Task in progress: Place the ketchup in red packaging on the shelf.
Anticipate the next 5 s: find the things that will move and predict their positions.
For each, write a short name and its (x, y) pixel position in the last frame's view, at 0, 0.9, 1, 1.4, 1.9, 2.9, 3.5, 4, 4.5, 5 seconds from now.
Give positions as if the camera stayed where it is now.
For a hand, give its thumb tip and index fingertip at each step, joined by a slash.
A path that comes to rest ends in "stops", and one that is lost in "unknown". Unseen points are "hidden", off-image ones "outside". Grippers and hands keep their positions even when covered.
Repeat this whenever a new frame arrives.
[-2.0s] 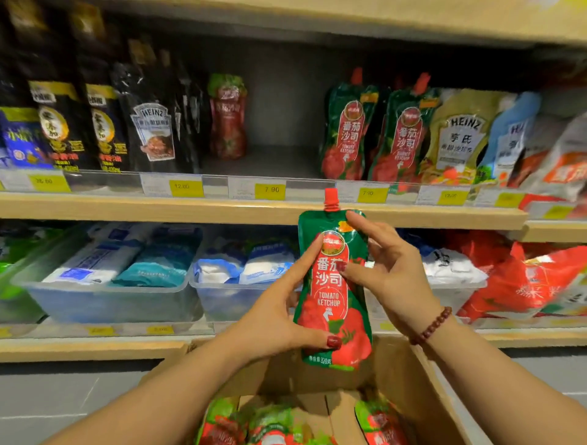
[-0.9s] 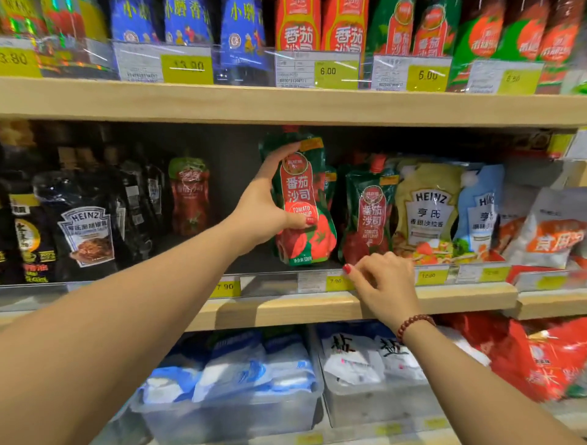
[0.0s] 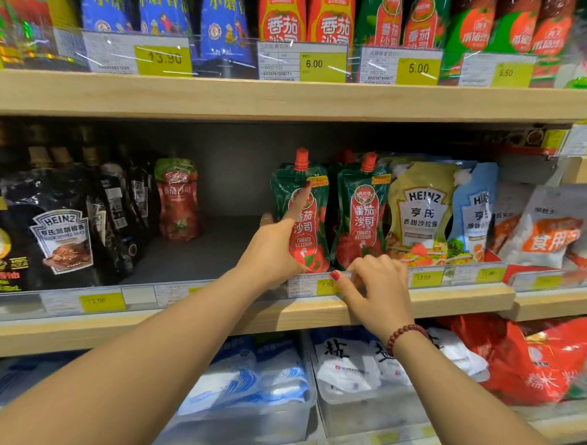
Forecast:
red ketchup pouch with green top: outside outside outside outside outside outside outside outside outside (120, 349)
left hand: (319, 263)/(303, 182) (306, 259)/(305, 180) (308, 261)/(306, 181) (297, 251)/(298, 183) (238, 325)/(247, 265) outside outside outside outside/(160, 427) (153, 287)/(162, 274)
right hand: (335, 269)/(354, 287) (336, 270)/(352, 286) (336, 270)/(352, 286) (335, 271)/(354, 288) (322, 279)/(325, 271) outside outside outside (126, 404)/(81, 355) (185, 234)/(207, 195)

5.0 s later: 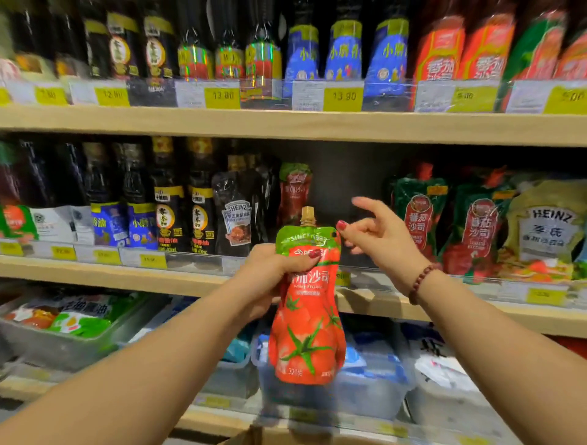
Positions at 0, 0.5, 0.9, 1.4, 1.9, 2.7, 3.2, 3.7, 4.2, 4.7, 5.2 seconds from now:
red ketchup pouch with green top: (308, 303) (306, 206) (302, 216) (302, 220) (302, 219) (292, 206) stops
left hand: (319, 265)/(320, 257) (315, 173)/(305, 172) (310, 194)/(301, 188) (312, 208)/(305, 204) (297, 256)/(273, 276) (296, 258)/(273, 277) (296, 255)/(274, 277) (297, 257)/(283, 271) (253, 438)/(258, 424) outside/(247, 437) outside/(247, 438)
right hand: (338, 229)/(350, 200) (336, 270)/(345, 275) (335, 271)/(345, 278) (334, 271)/(345, 279) (297, 247)/(333, 217) (283, 228)/(295, 222) (285, 228)/(301, 217) (305, 244)/(313, 236) outside outside outside

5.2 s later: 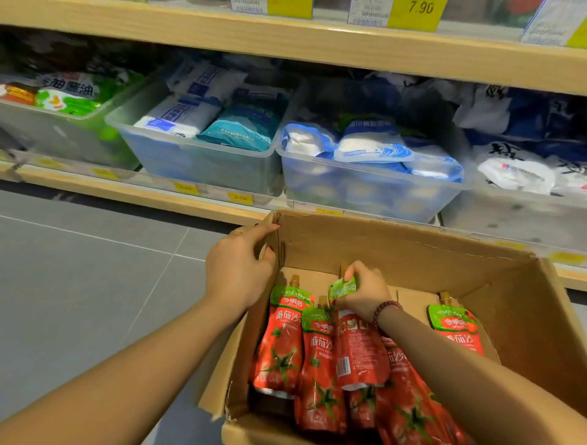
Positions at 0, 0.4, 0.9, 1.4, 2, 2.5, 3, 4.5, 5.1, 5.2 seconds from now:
red ketchup pouch with green top: (358, 338) (356, 330) (444, 105) outside outside outside outside outside outside outside
left hand: (270, 244)/(275, 220) (271, 245)/(275, 218) (430, 164)/(426, 74) outside outside outside outside outside outside outside/(330, 0)
right hand: (333, 303)/(345, 280) (342, 286)/(340, 269) (412, 71)/(412, 24) outside outside/(449, 5) outside/(452, 11) outside/(451, 7) outside outside outside

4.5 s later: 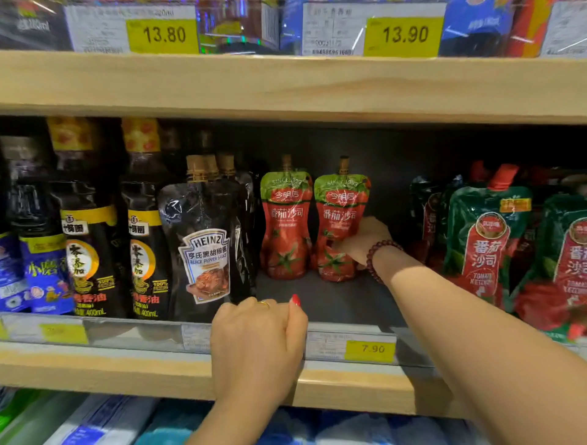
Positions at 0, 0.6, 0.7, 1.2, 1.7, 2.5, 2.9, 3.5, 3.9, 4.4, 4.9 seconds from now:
red ketchup pouch with green top: (339, 227) (341, 225) (342, 224) (356, 225) stops
left hand: (292, 301)/(282, 344) (290, 302)/(282, 342) (292, 302)/(285, 345) (294, 341)/(296, 334) outside outside outside outside outside (349, 374)/(348, 342) (333, 249)/(327, 234)
right hand: (324, 246)/(336, 238) (329, 247)/(346, 234) (337, 245)/(362, 234) (351, 414)/(354, 374) outside outside outside outside (406, 434)/(395, 401) (411, 306)/(406, 312) (400, 320)/(407, 351)

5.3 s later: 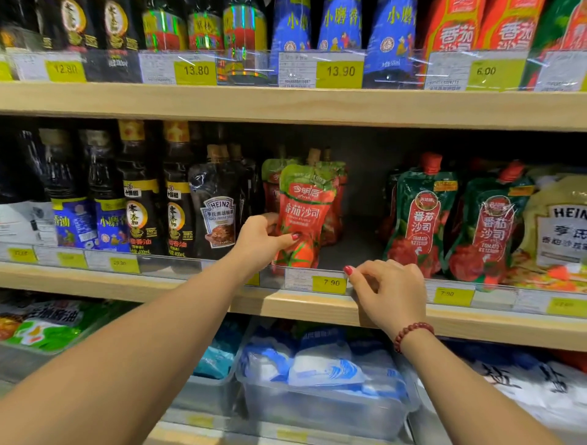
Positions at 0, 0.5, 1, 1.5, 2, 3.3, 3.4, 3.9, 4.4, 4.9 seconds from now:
red ketchup pouch with green top: (303, 218) (294, 221) (293, 218) (284, 213) (280, 208) (273, 193) stops
left hand: (297, 235)/(297, 224) (294, 237)/(280, 220) (298, 256)/(285, 201) (275, 243)/(279, 181) (274, 231)/(273, 179) outside/(247, 441) outside outside stops
right hand: (348, 264)/(353, 283) (349, 264)/(353, 284) (349, 264)/(353, 285) (349, 266)/(353, 284) (348, 267)/(353, 285) outside outside outside outside outside

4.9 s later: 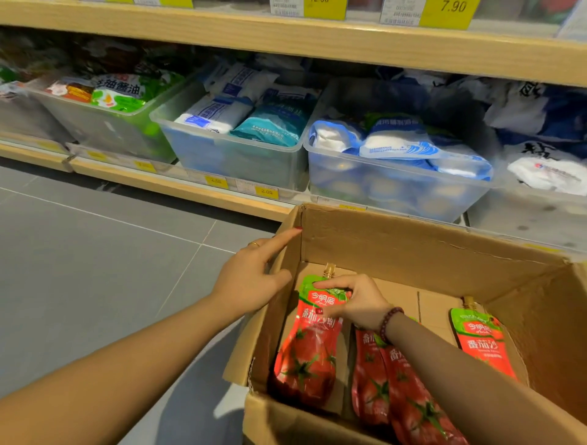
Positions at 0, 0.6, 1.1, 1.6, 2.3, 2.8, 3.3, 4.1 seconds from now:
red ketchup pouch with green top: (312, 341) (395, 215) hidden hidden outside outside outside outside
left hand: (289, 268)/(302, 223) (345, 222)/(361, 138) (449, 52)/outside outside outside outside outside outside
right hand: (317, 314)/(312, 285) (395, 170)/(394, 152) outside outside outside/(484, 1) stops

